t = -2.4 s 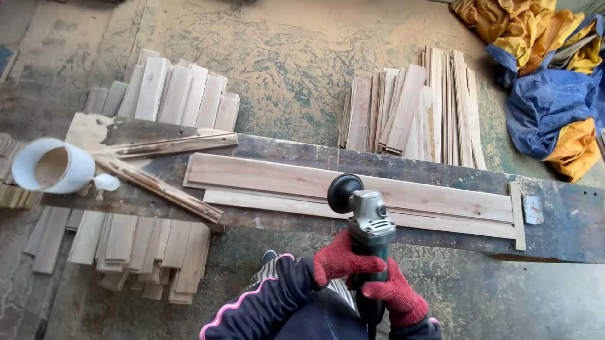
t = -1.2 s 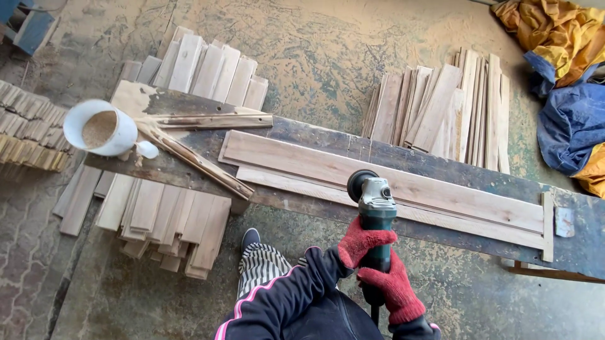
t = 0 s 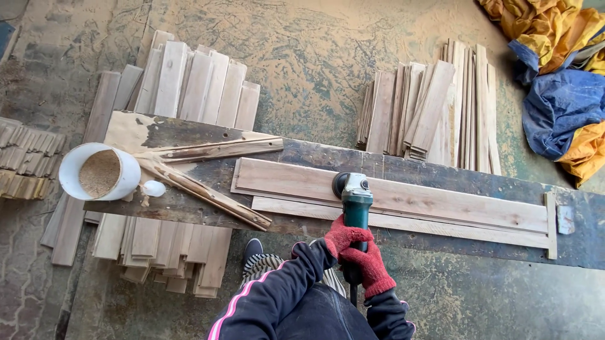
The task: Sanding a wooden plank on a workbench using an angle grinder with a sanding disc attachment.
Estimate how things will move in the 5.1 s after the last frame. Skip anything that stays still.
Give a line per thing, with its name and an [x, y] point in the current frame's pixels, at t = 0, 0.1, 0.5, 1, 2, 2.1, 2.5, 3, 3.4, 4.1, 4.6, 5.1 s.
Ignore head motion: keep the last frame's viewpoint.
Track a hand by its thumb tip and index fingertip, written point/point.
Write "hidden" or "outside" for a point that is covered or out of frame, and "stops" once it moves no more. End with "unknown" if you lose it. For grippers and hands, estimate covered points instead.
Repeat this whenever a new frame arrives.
teal angle grinder with sanding disc: [355, 212] [359, 212] [352, 207] [301, 196] [339, 204] [355, 208] [377, 212] [349, 205] [340, 201] [267, 189] [333, 195] [322, 195]
left hand: [367, 237]/[361, 222] [371, 238]/[366, 225] [365, 230]/[358, 215] [322, 210]/[310, 200] [357, 222]/[345, 210] [371, 227]/[360, 214] [388, 232]/[376, 218] [364, 221]/[353, 211] [353, 212]/[343, 203] [286, 194]/[277, 190] [348, 206]/[338, 198] [335, 205]/[326, 196]
right hand: [345, 253]/[351, 238] [350, 254]/[353, 243] [345, 247]/[346, 241] [294, 241]/[304, 229] [326, 246]/[337, 238] [341, 248]/[351, 241] [356, 247]/[366, 241] [339, 248]/[349, 239] [324, 243]/[335, 234] [263, 234]/[272, 222] [319, 239]/[330, 229] [310, 237]/[321, 227]

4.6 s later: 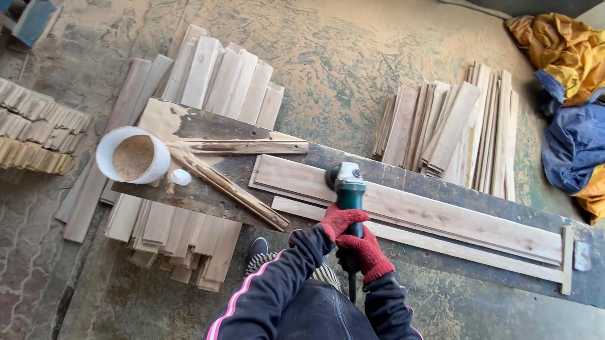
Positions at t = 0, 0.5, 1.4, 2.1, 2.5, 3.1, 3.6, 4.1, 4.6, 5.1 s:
teal angle grinder with sanding disc: [350, 201] [338, 199] [319, 206] [319, 214] [352, 218] [307, 192] [337, 198] [354, 206] [297, 194] [323, 198]
left hand: [362, 214]/[352, 204] [350, 211]/[341, 202] [335, 219]/[326, 211] [334, 232]/[329, 226] [366, 240]/[358, 231] [324, 204]/[314, 197] [349, 211]/[342, 203] [366, 223]/[359, 216] [314, 193]/[309, 196] [337, 205]/[330, 199]
right hand: [334, 243]/[344, 234] [324, 240]/[335, 231] [305, 253]/[316, 240] [315, 258]/[320, 245] [341, 261]/[344, 250] [298, 239]/[307, 225] [322, 241]/[331, 231] [343, 243]/[345, 236] [289, 241]/[298, 228] [320, 241]/[321, 232]

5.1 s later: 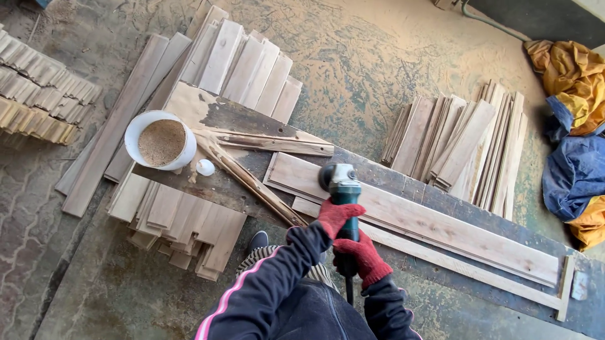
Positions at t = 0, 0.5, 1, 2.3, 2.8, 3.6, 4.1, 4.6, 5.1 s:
teal angle grinder with sanding disc: [345, 201] [391, 216] [361, 210] [403, 240] [348, 221] [308, 188] [302, 203] [360, 212] [317, 202]
left hand: [359, 210]/[352, 203] [408, 227]/[398, 219] [375, 223]/[367, 215] [417, 253]/[408, 243] [362, 234]/[354, 225] [324, 192]/[315, 186] [319, 211]/[313, 206] [373, 224]/[366, 216] [333, 210]/[327, 204]
right hand: [339, 244]/[339, 235] [379, 255]/[379, 250] [351, 254]/[353, 247] [383, 275]/[381, 271] [337, 266]/[338, 256] [301, 233]/[308, 225] [308, 251]/[308, 238] [347, 251]/[348, 248] [313, 246]/[316, 234]

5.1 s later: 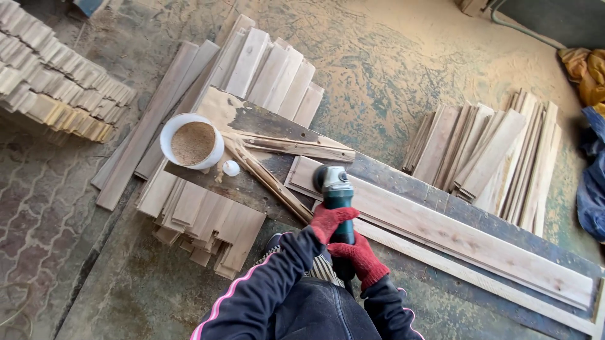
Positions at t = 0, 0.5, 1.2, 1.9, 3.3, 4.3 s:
teal angle grinder with sanding disc: [337, 205] [387, 218] [346, 199] [394, 218] [343, 203] [410, 234]
left hand: [354, 214]/[347, 208] [402, 231]/[393, 223] [360, 205]/[353, 201] [409, 230]/[401, 222] [357, 212]/[349, 206] [427, 247]/[415, 238]
right hand: [333, 248]/[335, 237] [373, 254]/[372, 253] [339, 233]/[342, 232] [386, 257]/[377, 252] [340, 243]/[335, 240] [402, 270]/[392, 266]

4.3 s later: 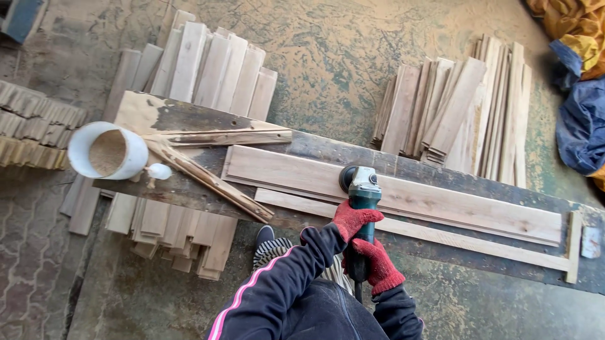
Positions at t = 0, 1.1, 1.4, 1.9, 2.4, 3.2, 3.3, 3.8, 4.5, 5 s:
teal angle grinder with sanding disc: [362, 206] [382, 219] [387, 225] [329, 209] [267, 192] [330, 200] [311, 197] [271, 187] [372, 200] [287, 181]
left hand: [378, 217]/[369, 209] [398, 232]/[390, 223] [403, 240]/[392, 228] [342, 221]/[335, 212] [290, 194]/[279, 191] [346, 211]/[339, 205] [327, 206]/[321, 200] [293, 191]/[283, 188] [387, 211]/[378, 204] [304, 190]/[299, 186]
right hand: [358, 244]/[351, 241] [376, 256]/[367, 254] [379, 262]/[371, 259] [328, 250]/[324, 246] [270, 231]/[275, 226] [332, 240]/[327, 239] [315, 236]/[312, 235] [270, 226]/[276, 224] [368, 234]/[357, 236] [287, 217]/[286, 216]

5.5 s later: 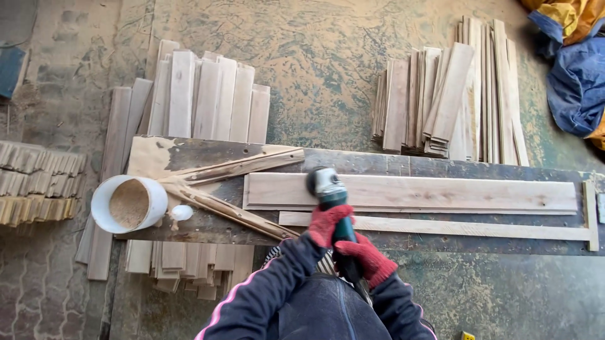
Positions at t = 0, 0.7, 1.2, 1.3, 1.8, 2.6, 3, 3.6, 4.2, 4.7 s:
teal angle grinder with sanding disc: [334, 204] [329, 215] [370, 222] [384, 228] [319, 215] [355, 202] [348, 200] [338, 198] [364, 205] [319, 214]
left hand: [348, 211]/[345, 206] [344, 223]/[342, 217] [387, 233]/[382, 224] [399, 239]/[392, 230] [332, 223]/[331, 217] [373, 209]/[363, 202] [367, 207]/[357, 200] [353, 202]/[346, 198] [379, 212]/[369, 205] [333, 222]/[332, 217]
right hand: [340, 246]/[335, 240] [337, 254]/[332, 247] [370, 260]/[364, 258] [380, 265]/[372, 264] [328, 254]/[324, 246] [348, 237]/[350, 237] [344, 235]/[347, 235] [339, 231]/[341, 230] [359, 239]/[361, 238] [329, 252]/[325, 246]

